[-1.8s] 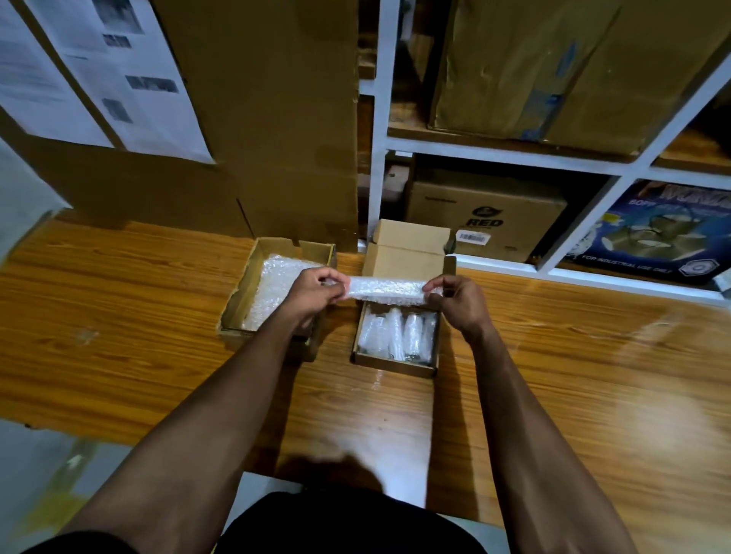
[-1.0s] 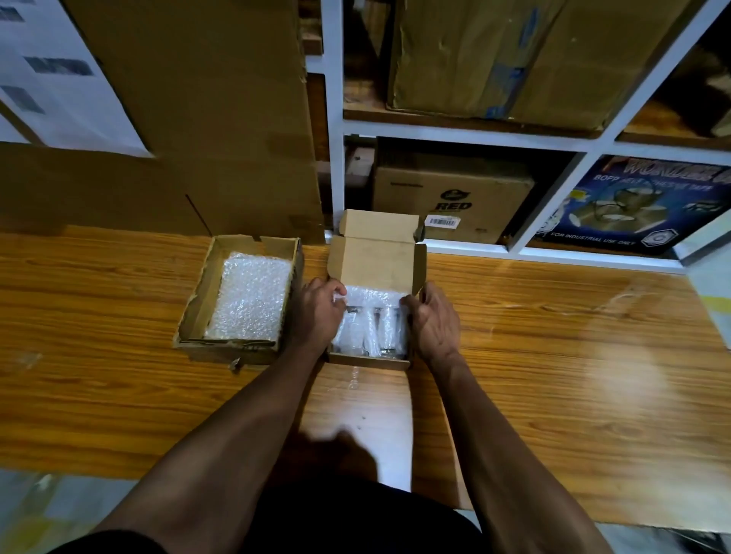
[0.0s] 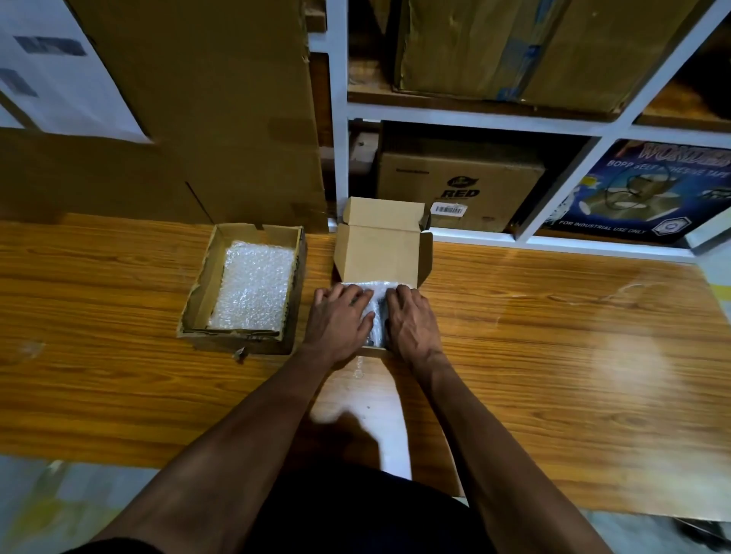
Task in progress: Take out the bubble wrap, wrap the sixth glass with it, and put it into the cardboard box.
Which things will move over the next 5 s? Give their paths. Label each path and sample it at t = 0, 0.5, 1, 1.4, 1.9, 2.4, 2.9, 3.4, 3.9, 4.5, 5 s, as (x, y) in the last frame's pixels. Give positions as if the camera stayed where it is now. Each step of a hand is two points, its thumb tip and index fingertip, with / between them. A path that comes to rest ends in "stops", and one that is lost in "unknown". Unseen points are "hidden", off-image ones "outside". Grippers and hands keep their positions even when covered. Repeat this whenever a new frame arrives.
left hand: (373, 311)/(367, 288) (370, 313)/(369, 292) (368, 319)/(367, 296) (371, 317)/(366, 291) (369, 313)/(354, 292) (369, 315)/(356, 293) (369, 315)/(358, 294) (375, 316)/(370, 290) (379, 321)/(381, 291) (368, 319)/(354, 296) (375, 322)/(372, 293)
right hand: (384, 325)/(392, 296) (385, 318)/(392, 295) (382, 326)/(393, 302) (382, 314)/(389, 302) (406, 312)/(411, 292) (415, 307)/(413, 297) (416, 296)/(420, 288) (407, 309)/(415, 300) (388, 333)/(394, 300) (394, 329)/(410, 302) (385, 332)/(396, 294)

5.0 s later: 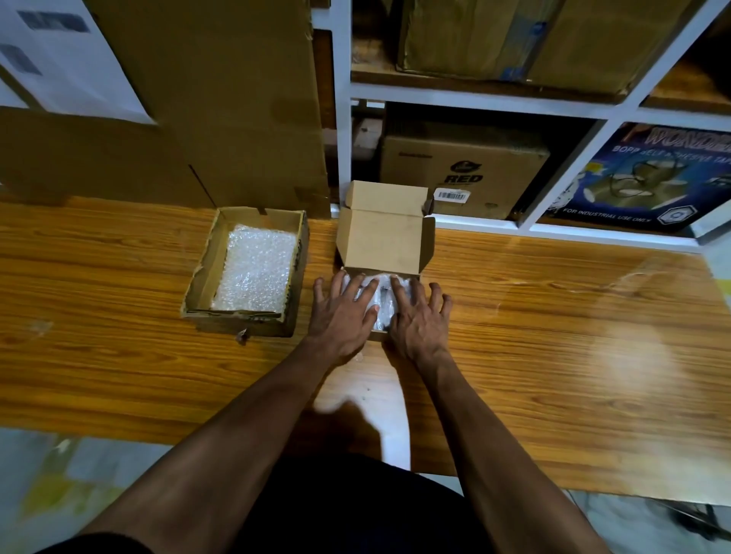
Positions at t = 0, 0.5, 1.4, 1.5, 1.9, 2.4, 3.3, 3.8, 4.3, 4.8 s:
left hand: (376, 305)/(374, 276) (383, 302)/(377, 280) (362, 297)/(354, 274) (351, 303)/(350, 281) (342, 303)/(349, 280) (379, 312)/(378, 296) (376, 314)/(372, 302) (344, 308)/(354, 288) (339, 311)/(351, 284) (361, 311)/(370, 278)
right hand: (386, 315)/(398, 278) (386, 312)/(398, 285) (387, 323)/(406, 274) (398, 323)/(410, 283) (411, 314)/(418, 286) (413, 314)/(422, 301) (386, 319)/(389, 280) (376, 315)/(380, 290) (378, 312)/(380, 274) (380, 314)/(406, 276)

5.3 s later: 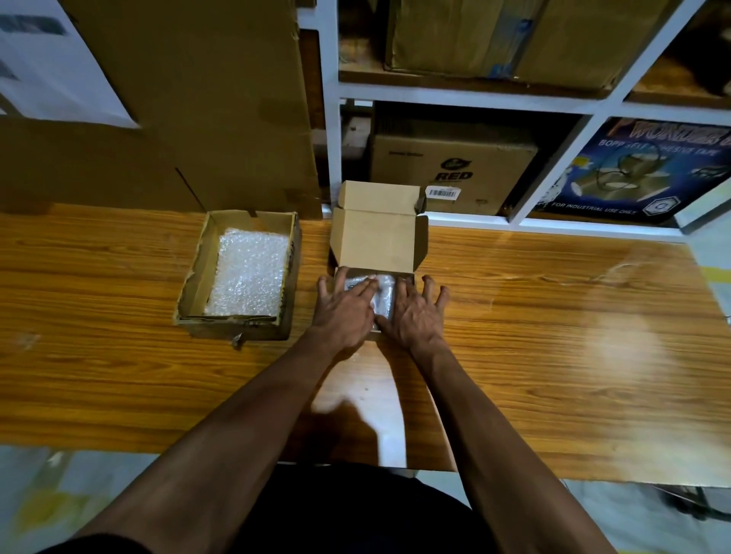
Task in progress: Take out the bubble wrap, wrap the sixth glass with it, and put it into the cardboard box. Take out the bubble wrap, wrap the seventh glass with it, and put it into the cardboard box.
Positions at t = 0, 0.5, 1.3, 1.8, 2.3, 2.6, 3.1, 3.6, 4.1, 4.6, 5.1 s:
clear bubble wrap sheet: (249, 273) (249, 273) (249, 273) (249, 261) (254, 262) (244, 251) (238, 252) (247, 256) (266, 261) (234, 270) (205, 248)
clear bubble wrap sheet: hidden hidden hidden hidden hidden (254, 288) (250, 276) (247, 272) (259, 278) (228, 286) (247, 289)
left hand: (374, 307)/(375, 277) (375, 308)/(372, 275) (300, 280)/(307, 265) (280, 300)/(265, 284) (262, 277)/(261, 278) (244, 263)/(245, 265) (223, 262)/(227, 256) (221, 253)/(222, 243) (237, 246)/(215, 234) (195, 245)/(188, 244) (171, 232)/(178, 222)
right hand: (374, 312)/(401, 279) (375, 321)/(388, 278) (366, 302)/(371, 286) (290, 286)/(295, 277) (280, 267)/(289, 258) (265, 240)/(273, 243) (264, 258)/(273, 252) (269, 259)/(273, 251) (279, 265)/(287, 243) (255, 274)/(255, 243) (282, 262)/(287, 251)

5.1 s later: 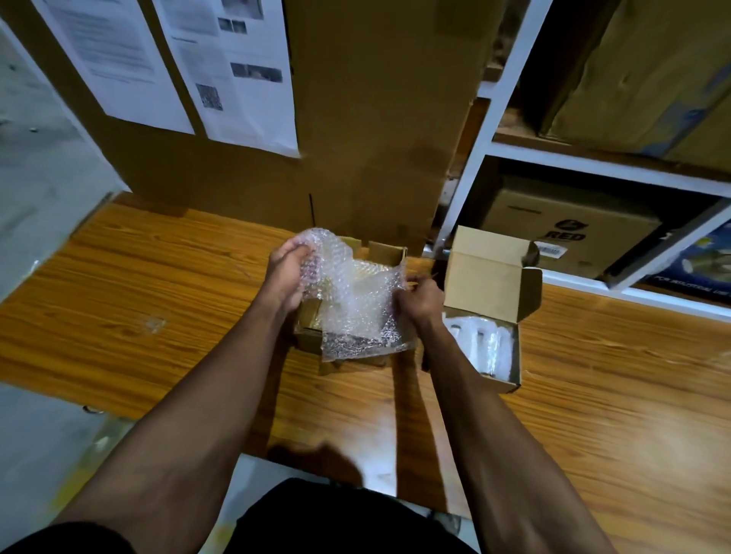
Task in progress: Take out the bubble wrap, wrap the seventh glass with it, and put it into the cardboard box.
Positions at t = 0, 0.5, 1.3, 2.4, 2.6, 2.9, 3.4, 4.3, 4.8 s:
clear bubble wrap sheet: (328, 268) (372, 283) (471, 293) (498, 269) (519, 284) (512, 299) (517, 304) (518, 295) (520, 297)
clear bubble wrap sheet: (368, 313) (390, 313) stops
left hand: (310, 250)/(315, 242) (367, 255)/(375, 254) (441, 279)/(438, 266) (500, 272)/(494, 261) (497, 265)/(507, 269) (496, 271)/(481, 262) (477, 278)/(493, 277) (489, 289)/(490, 272) (487, 294)/(489, 282)
right hand: (398, 293)/(401, 283) (408, 234)/(403, 243) (500, 284)/(495, 293) (518, 256)/(496, 268) (520, 268)/(505, 273) (527, 289)/(524, 289) (533, 304)/(533, 293) (535, 296)/(528, 285) (544, 296)/(538, 279)

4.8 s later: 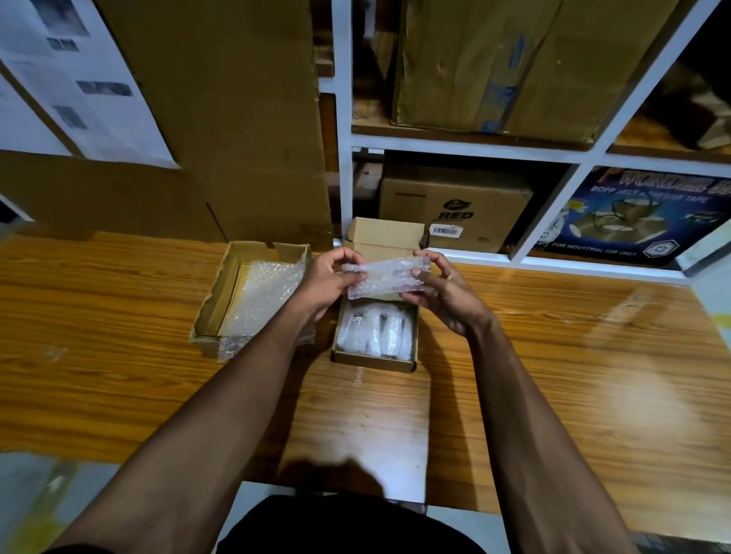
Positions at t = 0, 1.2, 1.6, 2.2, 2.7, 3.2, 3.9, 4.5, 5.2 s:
clear bubble wrap sheet: (386, 278) (385, 297) (379, 326) (373, 350) (370, 350) (368, 352) (363, 357) (372, 352) (371, 354)
left hand: (365, 279)/(364, 267) (359, 276)/(365, 278) (364, 322)/(371, 309) (357, 343)/(359, 332) (356, 345)/(362, 336) (356, 347)/(361, 340) (352, 347)/(357, 345) (359, 357)/(362, 349) (352, 354)/(362, 350)
right hand: (412, 274)/(411, 259) (407, 291)/(406, 285) (398, 329)/(391, 310) (401, 342)/(385, 335) (392, 350)/(383, 340) (383, 355)/(381, 339) (386, 371)/(381, 354) (394, 376)/(384, 354) (373, 362)/(383, 354)

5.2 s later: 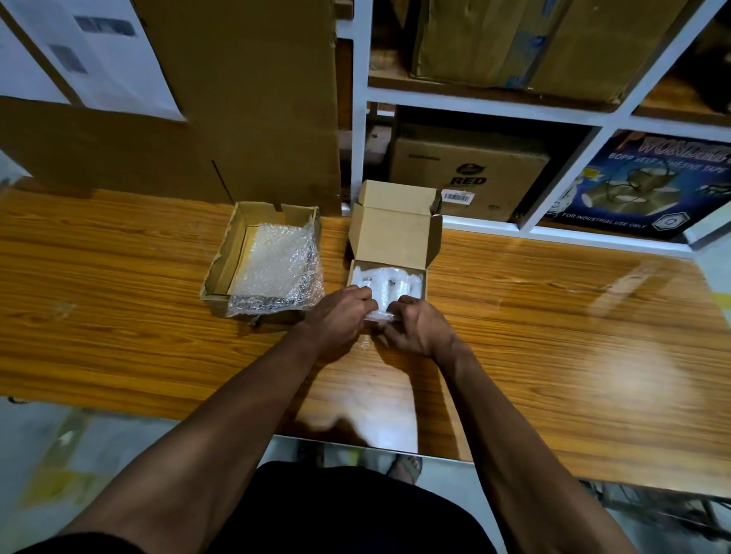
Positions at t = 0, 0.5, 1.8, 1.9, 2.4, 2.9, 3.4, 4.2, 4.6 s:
right hand: (383, 323)/(392, 316) (370, 305)/(367, 290) (375, 296)/(370, 283) (376, 302)/(375, 291) (393, 316)/(395, 317) (400, 316)/(402, 322) (403, 330)/(400, 318) (391, 322)/(401, 323) (394, 319)/(407, 325)

